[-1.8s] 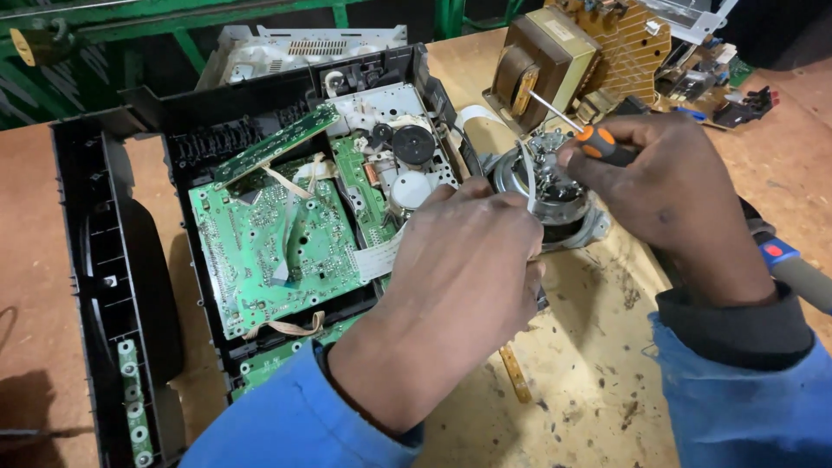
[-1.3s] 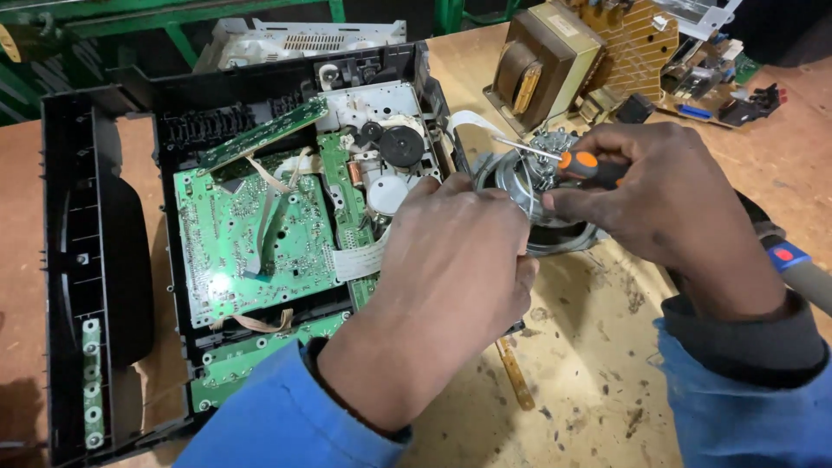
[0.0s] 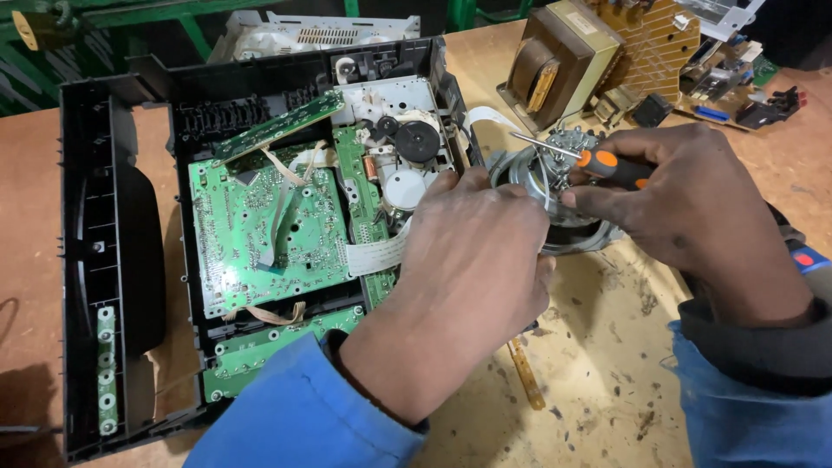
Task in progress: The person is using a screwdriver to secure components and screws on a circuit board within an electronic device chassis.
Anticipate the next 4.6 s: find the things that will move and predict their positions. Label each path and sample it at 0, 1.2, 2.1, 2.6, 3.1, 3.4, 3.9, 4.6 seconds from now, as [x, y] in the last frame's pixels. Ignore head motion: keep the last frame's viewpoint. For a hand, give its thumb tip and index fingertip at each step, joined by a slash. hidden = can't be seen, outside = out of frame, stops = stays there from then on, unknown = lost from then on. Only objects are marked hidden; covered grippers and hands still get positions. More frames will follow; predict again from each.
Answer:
orange and black screwdriver: [599, 162] [638, 145] [683, 154] [636, 170] [634, 165] [592, 205] [655, 149] [134, 41]
black device chassis with circuit boards: [279, 241] [279, 241] [279, 241] [279, 241] [279, 241] [279, 241] [279, 241] [335, 219]
small screw: hidden [579, 181] [597, 183] hidden hidden hidden [565, 181] hidden
left hand: [536, 267]/[514, 247] [540, 267]/[518, 255] [573, 214]/[558, 218] [520, 274]/[515, 256] [548, 381]/[542, 395] [560, 367]/[539, 381] [549, 342]/[597, 254] [2, 195]/outside
right hand: [566, 196]/[593, 182] [583, 178]/[581, 172] [604, 193]/[602, 176] [566, 193]/[568, 173] [583, 202]/[576, 200] [549, 232]/[542, 233] [572, 182]/[570, 175] [139, 80]/[158, 73]

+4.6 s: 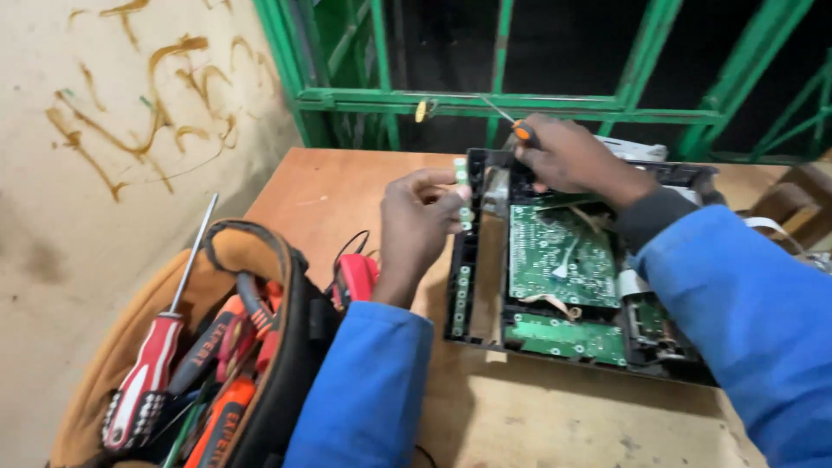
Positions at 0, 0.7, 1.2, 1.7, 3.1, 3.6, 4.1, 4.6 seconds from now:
orange and black screwdriver: [524, 133] [520, 199] [525, 204] [524, 206] [521, 210] [517, 226] [498, 222] [479, 231]
black device chassis with circuit boards: [578, 266] [624, 321] [619, 318] stops
narrow green circuit board strip: [463, 195] [470, 235] [469, 245] [472, 257] [472, 266] [470, 267] [472, 265] [464, 252]
left hand: [465, 193]/[456, 180] [466, 232]/[471, 194] [461, 234]/[471, 202] [460, 244]/[475, 218] [460, 240]/[451, 250] [463, 250]/[457, 253] [469, 236]/[459, 244] [479, 271]/[473, 240]
right hand: [517, 152]/[522, 150] [524, 223]/[521, 209] [529, 224]/[524, 216] [532, 226]/[523, 217] [514, 226]/[507, 205] [496, 253]/[508, 261] [489, 240]/[504, 245] [507, 244]/[480, 232]

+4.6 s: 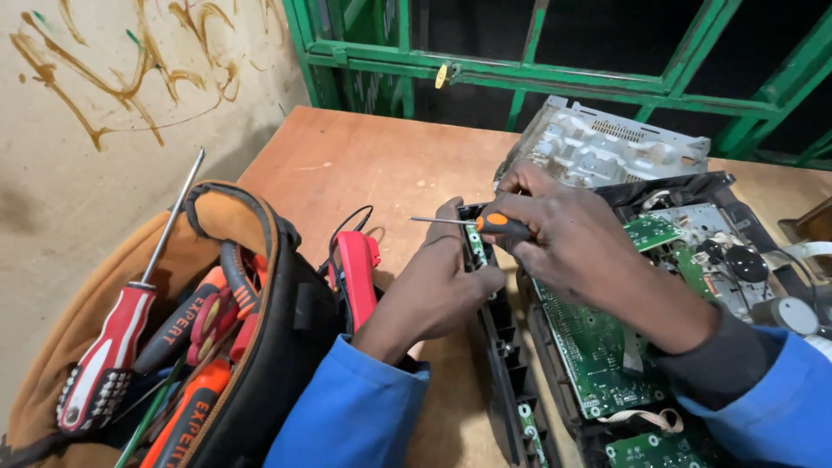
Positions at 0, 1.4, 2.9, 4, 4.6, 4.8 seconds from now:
orange and black screwdriver: [495, 225] [477, 205] [477, 225] [474, 221] [482, 228] [492, 205]
black device chassis with circuit boards: [640, 331] [624, 339] stops
left hand: [492, 273]/[489, 235] [493, 285]/[465, 219] [486, 256]/[460, 218] [478, 256]/[453, 215] [476, 258]/[459, 230] [476, 257]/[460, 226]
right hand: [526, 243]/[496, 226] [494, 227]/[495, 219] [482, 228]/[471, 208] [490, 232]/[480, 219] [493, 244]/[501, 242] [483, 226]/[491, 239]

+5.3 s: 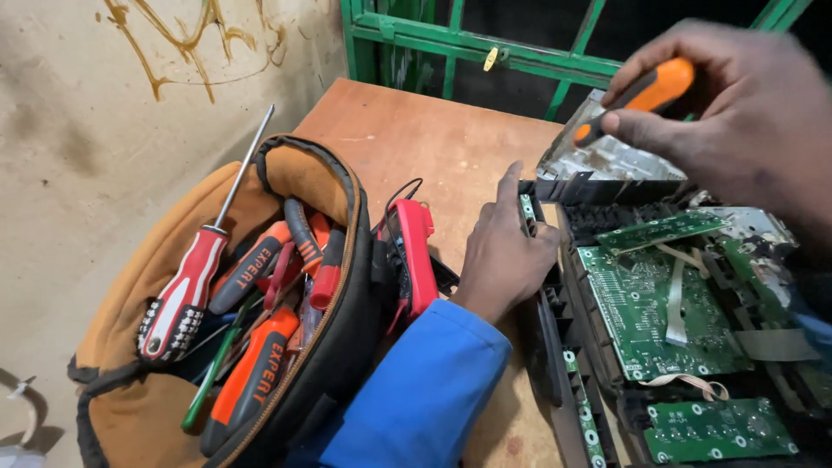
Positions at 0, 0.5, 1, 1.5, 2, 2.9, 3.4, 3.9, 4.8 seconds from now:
orange and black screwdriver: [611, 117] [575, 133] [577, 129] [577, 130] [573, 137] [557, 144] [553, 149] [549, 143] [547, 144]
black device chassis with circuit boards: [689, 319] [682, 319] [682, 320] [683, 318] [680, 319] [680, 320] [673, 319] stops
left hand: [542, 226]/[514, 160] [539, 232]/[534, 166] [538, 232]/[542, 164] [537, 229]/[539, 165] [537, 231]/[527, 169] [537, 233]/[533, 218] [535, 233]/[533, 222] [530, 232]/[535, 213] [532, 229]/[535, 210]
right hand: [601, 126]/[616, 101] [567, 133]/[584, 99] [570, 129]/[590, 99] [567, 130]/[593, 98] [564, 142]/[571, 114] [541, 103]/[568, 118] [543, 99]/[578, 115] [544, 108]/[564, 103] [538, 103]/[565, 98]

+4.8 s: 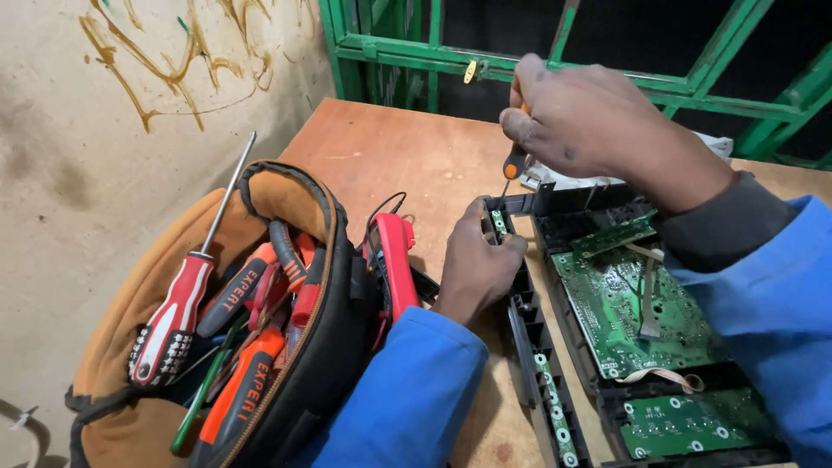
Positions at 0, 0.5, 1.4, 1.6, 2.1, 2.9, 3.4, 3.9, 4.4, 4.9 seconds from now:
orange and black screwdriver: [517, 155] [516, 156] [513, 153] [518, 147] [791, 155] outside outside outside outside outside
black device chassis with circuit boards: [653, 316] [652, 316] [654, 314] [653, 318] [675, 320] [731, 312] stops
narrow green circuit board strip: [499, 226] [498, 226] [500, 225] [502, 224] [515, 229] [539, 234] stops
left hand: [510, 237]/[513, 218] [512, 237]/[510, 225] [509, 234]/[512, 214] [509, 234]/[514, 219] [515, 222]/[519, 202] outside outside outside outside outside
right hand: [505, 117]/[531, 111] [481, 115]/[554, 130] [489, 108]/[528, 132] [491, 102]/[536, 134] [791, 180]/outside outside outside outside outside outside

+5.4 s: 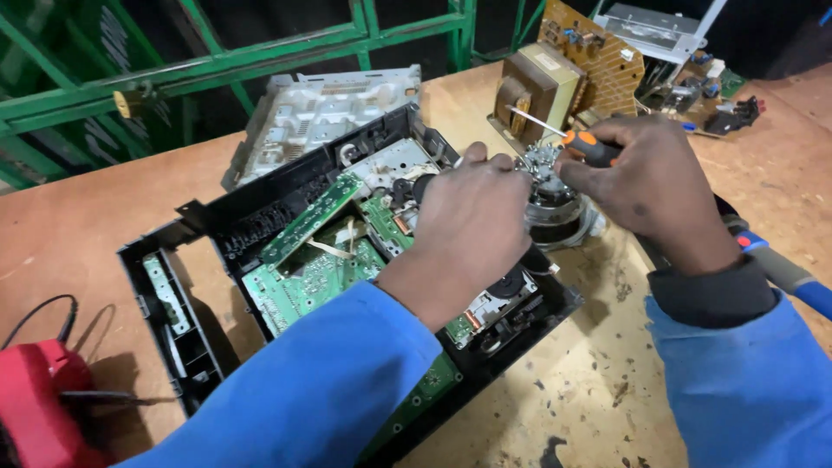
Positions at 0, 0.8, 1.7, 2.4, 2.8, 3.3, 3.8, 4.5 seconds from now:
orange and black screwdriver: [586, 144] [573, 156] [578, 144] [561, 134] [600, 111] [598, 97] [481, 118] [177, 255]
black device chassis with circuit boards: [345, 286] [345, 286] [345, 286] [345, 286] [345, 286] [345, 286] [345, 286] [368, 293]
small screw: hidden hidden hidden hidden [566, 137] hidden hidden [178, 297]
left hand: [509, 225]/[511, 209] [510, 228]/[517, 195] [520, 228]/[524, 190] [514, 232]/[521, 192] [514, 232]/[519, 194] [533, 226]/[532, 194] [292, 140]/[310, 177] [148, 260]/[183, 267]
right hand: [562, 164]/[579, 171] [548, 182]/[562, 172] [548, 157]/[575, 173] [544, 155]/[570, 175] [570, 133]/[586, 140] [561, 132]/[571, 139] [443, 163]/[456, 153] [175, 301]/[177, 295]

